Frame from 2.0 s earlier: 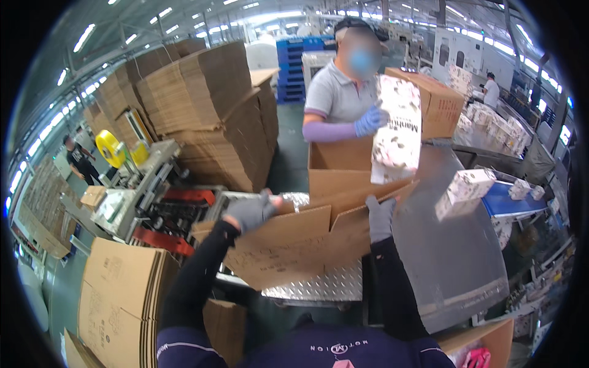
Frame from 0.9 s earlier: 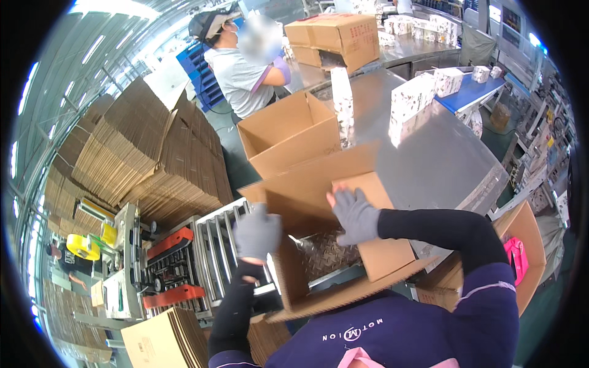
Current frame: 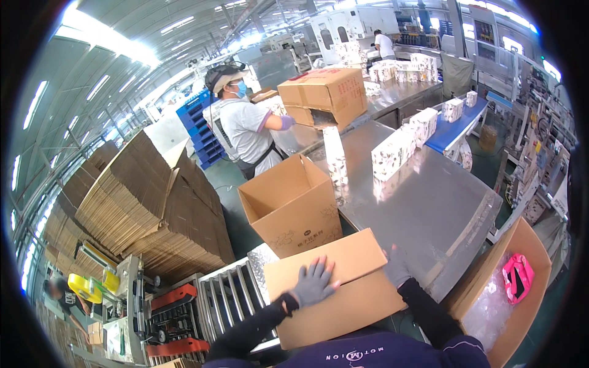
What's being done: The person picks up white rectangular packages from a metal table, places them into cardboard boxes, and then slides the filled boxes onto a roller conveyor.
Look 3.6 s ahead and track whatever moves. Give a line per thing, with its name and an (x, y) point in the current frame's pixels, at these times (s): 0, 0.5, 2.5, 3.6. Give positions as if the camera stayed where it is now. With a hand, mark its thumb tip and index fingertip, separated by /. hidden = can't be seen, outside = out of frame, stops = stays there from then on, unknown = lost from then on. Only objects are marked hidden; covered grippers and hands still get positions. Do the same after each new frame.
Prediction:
brown cardboard box: (331, 290) (275, 303) (324, 272) (317, 282)
left hand: (333, 278)/(326, 263) (214, 308)/(220, 307) (278, 287)/(268, 280) (264, 303)/(254, 289)
right hand: (378, 255)/(378, 256) (345, 300)/(342, 299) (444, 238)/(454, 229) (450, 249)/(459, 239)

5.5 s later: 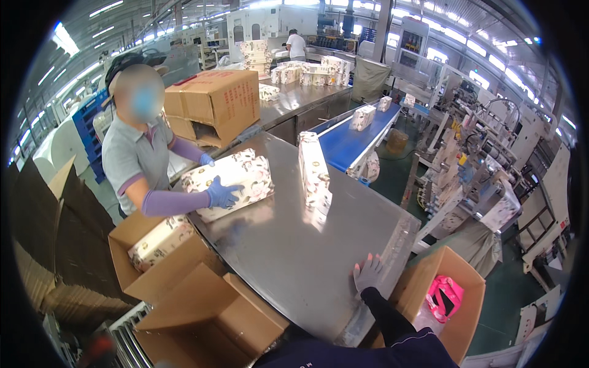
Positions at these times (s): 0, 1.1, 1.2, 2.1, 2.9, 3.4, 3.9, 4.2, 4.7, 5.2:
white floral tissue package: (314, 170) (307, 201) (312, 200) (296, 215) (217, 344) (243, 348) (247, 340) (249, 342) (255, 341) (255, 341)
white floral tissue package: (364, 117) (364, 117) (364, 117) (294, 176) (257, 236) (234, 336) stops
white floral tissue package: (385, 103) (385, 103) (385, 103) (385, 103) (385, 103) (385, 103) (385, 103) (287, 147) (348, 179) (315, 205)
right hand: (356, 267)/(371, 255) (319, 221)/(308, 201) (318, 214)/(304, 194) (255, 192)/(261, 168) (282, 240)/(273, 231) (254, 335)/(233, 326) (290, 209)/(285, 193) (266, 177)/(268, 168) (284, 204)/(292, 179) (326, 240)/(326, 219)

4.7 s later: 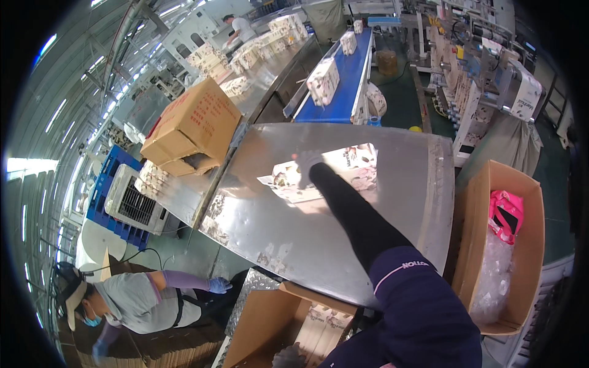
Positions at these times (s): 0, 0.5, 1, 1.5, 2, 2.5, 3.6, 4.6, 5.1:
white floral tissue package: (327, 170) (331, 202) (323, 236) (324, 257) (274, 363) (310, 355) (318, 348) (320, 347) (322, 344)
white floral tissue package: (323, 81) (323, 81) (290, 143) (299, 195) (329, 207) (283, 336) (290, 325) stops
left hand: (304, 355)/(297, 349) (318, 314)/(301, 295) (346, 265)/(325, 228) (339, 264)/(332, 242) outside/(259, 363) (329, 366)/(309, 340) stops
right hand: (303, 188)/(299, 158) (361, 206)/(352, 183) (309, 155)/(299, 142) (284, 199)/(280, 171) (347, 197)/(340, 199) (301, 322)/(278, 320) (481, 259)/(487, 256) (348, 271)/(343, 271) (506, 226)/(510, 213)

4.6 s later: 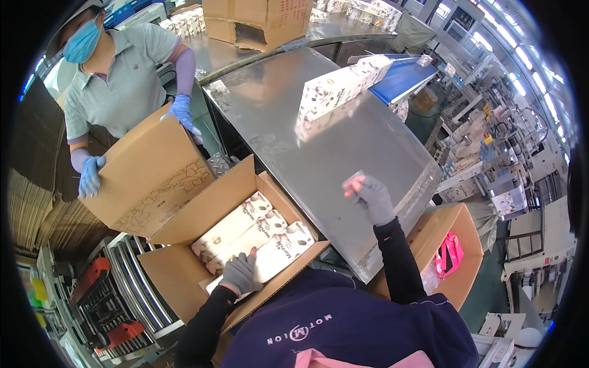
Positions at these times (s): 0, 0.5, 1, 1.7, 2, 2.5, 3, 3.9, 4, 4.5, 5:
white floral tissue package: (329, 94) (329, 94) (329, 94) (329, 94) (329, 94) (329, 94) (347, 100) (438, 145) (390, 181) (254, 245) (235, 248)
white floral tissue package: (373, 70) (373, 70) (373, 70) (373, 70) (373, 70) (373, 70) (373, 70) (377, 133) (382, 151) (337, 146) (217, 226)
small clear plastic piece: (354, 180) hidden hidden (326, 204) (250, 206) hidden hidden hidden hidden hidden hidden
left hand: (261, 288)/(248, 249) (261, 287)/(248, 249) (258, 288)/(243, 250) (267, 256)/(250, 227) (227, 224)/(231, 225) (234, 247)/(224, 238) (302, 157)/(306, 123) (326, 196)/(337, 162) (293, 227)/(280, 189) (246, 256)/(234, 232) (192, 276)/(168, 273)
right hand: (355, 186)/(350, 184) (445, 259)/(451, 253) (402, 277)/(405, 275) (333, 205)/(334, 206) (257, 214)/(256, 212) (317, 137)/(303, 121) (317, 108)/(314, 103) (373, 140)/(378, 141) (387, 147)/(380, 142) (362, 140)/(343, 135) (241, 225)/(229, 202)

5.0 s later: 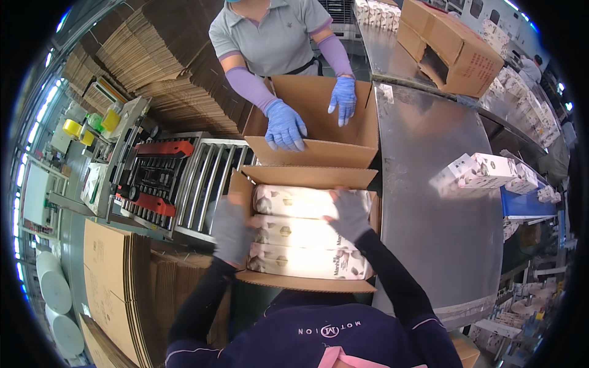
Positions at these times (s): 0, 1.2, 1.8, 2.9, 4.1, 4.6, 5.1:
brown cardboard box: (306, 230) (195, 207) (198, 218) (130, 168) (106, 225) hidden hidden
brown cardboard box: (106, 285) (106, 285) (106, 285) (106, 285) (122, 315) (136, 303) (237, 258)
white floral tissue package: (308, 202) (227, 187) hidden hidden hidden hidden hidden
left hand: (254, 220)/(238, 203) (218, 209)/(212, 210) (193, 207)/(186, 194) (156, 156)/(151, 152) (166, 279)/(164, 280) (235, 301)/(229, 292) (176, 261)/(142, 235)
right hand: (325, 217)/(332, 192) (219, 259)/(234, 228) (271, 206)/(283, 197) (183, 161)/(194, 151) (239, 251)/(240, 253) (209, 270)/(205, 263) (368, 237)/(368, 230)

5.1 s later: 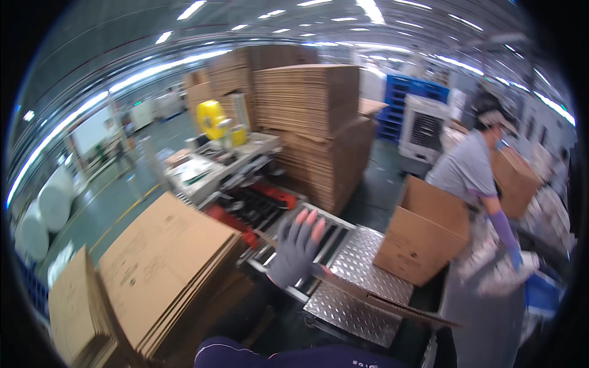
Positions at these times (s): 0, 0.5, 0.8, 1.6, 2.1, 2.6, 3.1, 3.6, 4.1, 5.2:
brown cardboard box: (354, 290) (391, 282) (380, 279) (398, 290) (400, 295) (347, 278) (402, 281) (374, 290) (363, 294) (397, 294)
left hand: (334, 263)/(323, 230) (344, 250)/(344, 235) (345, 265)/(340, 260) (397, 288)/(394, 283) (449, 262)/(435, 253) (314, 238)/(311, 236) (307, 268)/(319, 276) (338, 268)/(343, 256) (328, 262)/(332, 259) (363, 276)/(360, 266)
right hand: (424, 317)/(423, 313) (432, 318)/(441, 314) (459, 277)/(468, 278) (413, 331)/(429, 304) (431, 310)/(450, 293) (387, 325)/(392, 321) (421, 312)/(432, 290) (401, 309)/(413, 293) (399, 323)/(406, 315) (454, 354)/(461, 350)

